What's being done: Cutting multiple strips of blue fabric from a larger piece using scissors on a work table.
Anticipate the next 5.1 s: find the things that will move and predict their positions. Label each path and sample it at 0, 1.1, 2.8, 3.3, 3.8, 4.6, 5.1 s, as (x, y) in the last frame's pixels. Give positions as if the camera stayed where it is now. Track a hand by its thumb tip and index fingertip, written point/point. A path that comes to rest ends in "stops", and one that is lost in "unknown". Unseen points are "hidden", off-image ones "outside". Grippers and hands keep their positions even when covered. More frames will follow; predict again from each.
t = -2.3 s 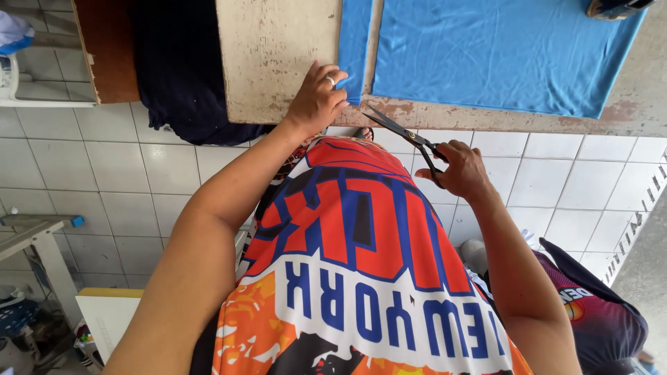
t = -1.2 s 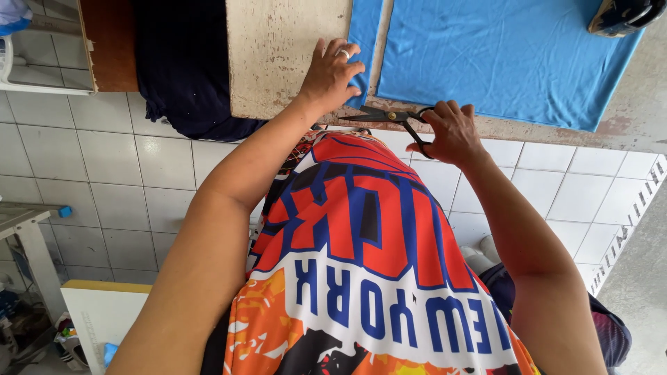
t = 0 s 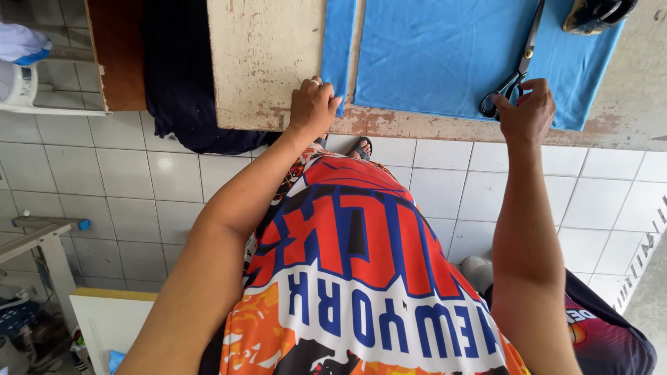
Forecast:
black tailor's scissors: (525, 58) (521, 48) (521, 48) (521, 48) (521, 48) (505, 64) (373, 133)
long blue fabric strip: (339, 31) (347, 61) (388, 47) (384, 64) (387, 41) stops
left hand: (339, 98)/(324, 102) outside unknown
right hand: (495, 98)/(522, 90) (320, 129)/(330, 147) (360, 133)/(356, 141) (362, 133)/(354, 142) (375, 142)/(383, 153) (475, 121)/(476, 116) (369, 170)/(364, 169)

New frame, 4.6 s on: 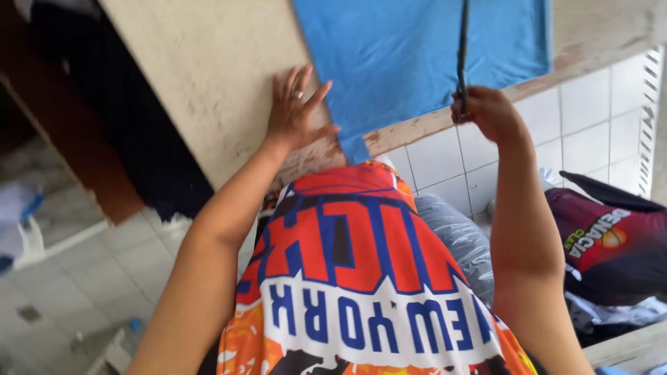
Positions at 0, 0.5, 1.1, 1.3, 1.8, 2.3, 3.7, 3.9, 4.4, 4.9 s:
black tailor's scissors: (462, 57) (373, 173) (356, 152) (350, 149) (341, 132) (335, 111) (322, 62) (319, 59) (306, 40) (299, 22)
right hand: (454, 110)/(452, 104) (379, 199)/(373, 194) (356, 180)/(374, 187) (351, 176)/(376, 186) (346, 163)/(369, 176) (338, 143)/(360, 153) (327, 93)/(350, 107) (325, 96)/(350, 108) (315, 83)/(341, 95) (306, 66)/(333, 76)

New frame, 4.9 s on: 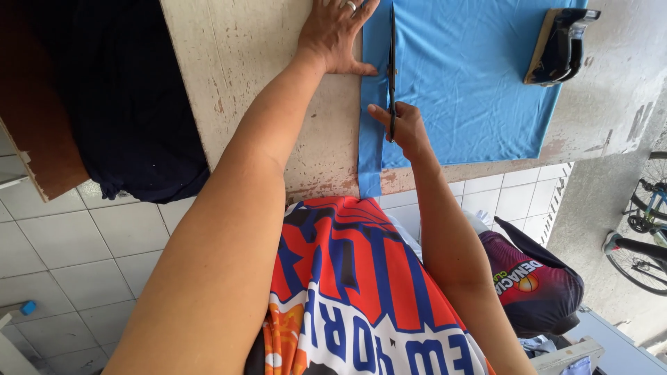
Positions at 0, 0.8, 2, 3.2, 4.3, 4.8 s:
black tailor's scissors: (393, 73) (393, 48) (395, 6) (420, 179) (451, 197) (442, 182)
long blue fabric strip: (374, 81) (374, 81) (374, 81) (353, 52) (396, 83) (392, 90)
left hand: (376, 73)/outside (376, 72)/outside (372, 74)/outside (423, 121)/(437, 61) unknown
right hand: (369, 105)/(392, 121) (369, 75)/(390, 97) (376, 7)/(386, 48) (377, 190)/(390, 199) (408, 214)/(418, 217) (405, 199)/(415, 204)

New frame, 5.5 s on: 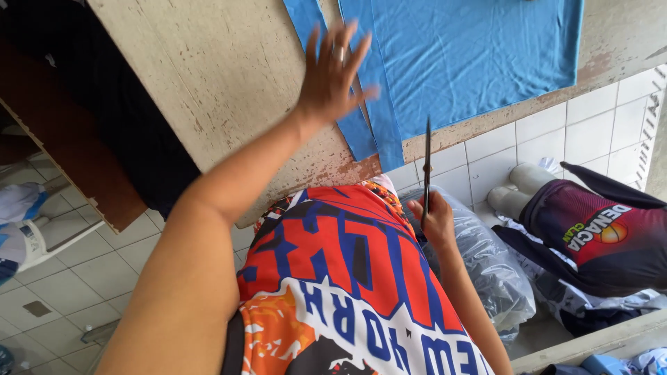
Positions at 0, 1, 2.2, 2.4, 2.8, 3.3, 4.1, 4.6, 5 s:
black tailor's scissors: (427, 170) (408, 165) (400, 130) (400, 131) (397, 118) (394, 100) (388, 73) (375, 56) (373, 32)
left hand: (377, 82)/(367, 28) (387, 143)/(375, 82) (385, 143)/(374, 82) (387, 144)/(374, 81) (388, 144)/(373, 81) (388, 141)/(371, 84) (379, 136)/(370, 87) (360, 47)/outside (360, 49)/outside
right hand: (408, 200)/(420, 207) (406, 199)/(414, 205) (388, 165)/(414, 175) (389, 166)/(420, 175) (385, 151)/(414, 163) (379, 136)/(400, 149) (370, 108)/(394, 122) (358, 94)/(391, 105) (356, 76)/(387, 89)

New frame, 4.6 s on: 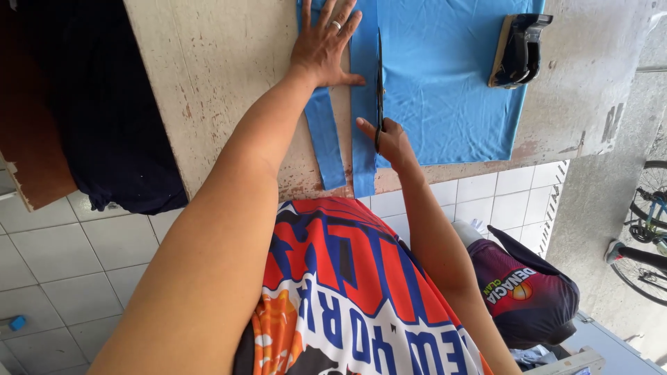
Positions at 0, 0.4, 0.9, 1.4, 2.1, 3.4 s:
black tailor's scissors: (379, 92) (381, 72) (382, 53) (379, 38) (382, 27) (383, 7)
right hand: (357, 119)/(383, 136) (360, 104)/(382, 122) (358, 82)/(380, 102) (355, 69)/(371, 89) (359, 56)/(382, 75) (363, 35)/(385, 55)

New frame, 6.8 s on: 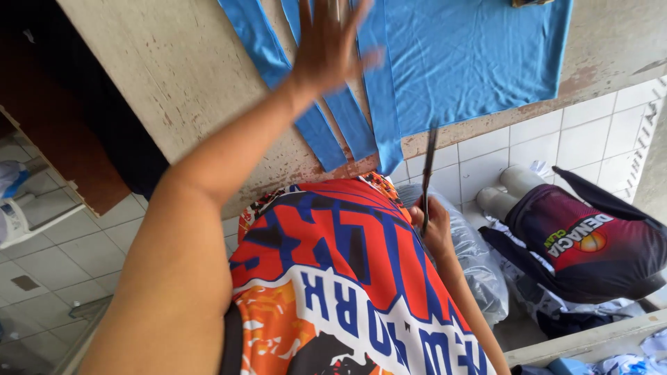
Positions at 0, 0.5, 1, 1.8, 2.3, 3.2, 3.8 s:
black tailor's scissors: (427, 175) (410, 179) (406, 173) (399, 147) (396, 130) (391, 101) (389, 71)
right hand: (410, 205)/(414, 213) (408, 210)/(411, 213) (394, 198)/(414, 207) (384, 176)/(412, 186) (380, 162)/(407, 175) (372, 136)/(398, 148) (368, 111)/(392, 125)

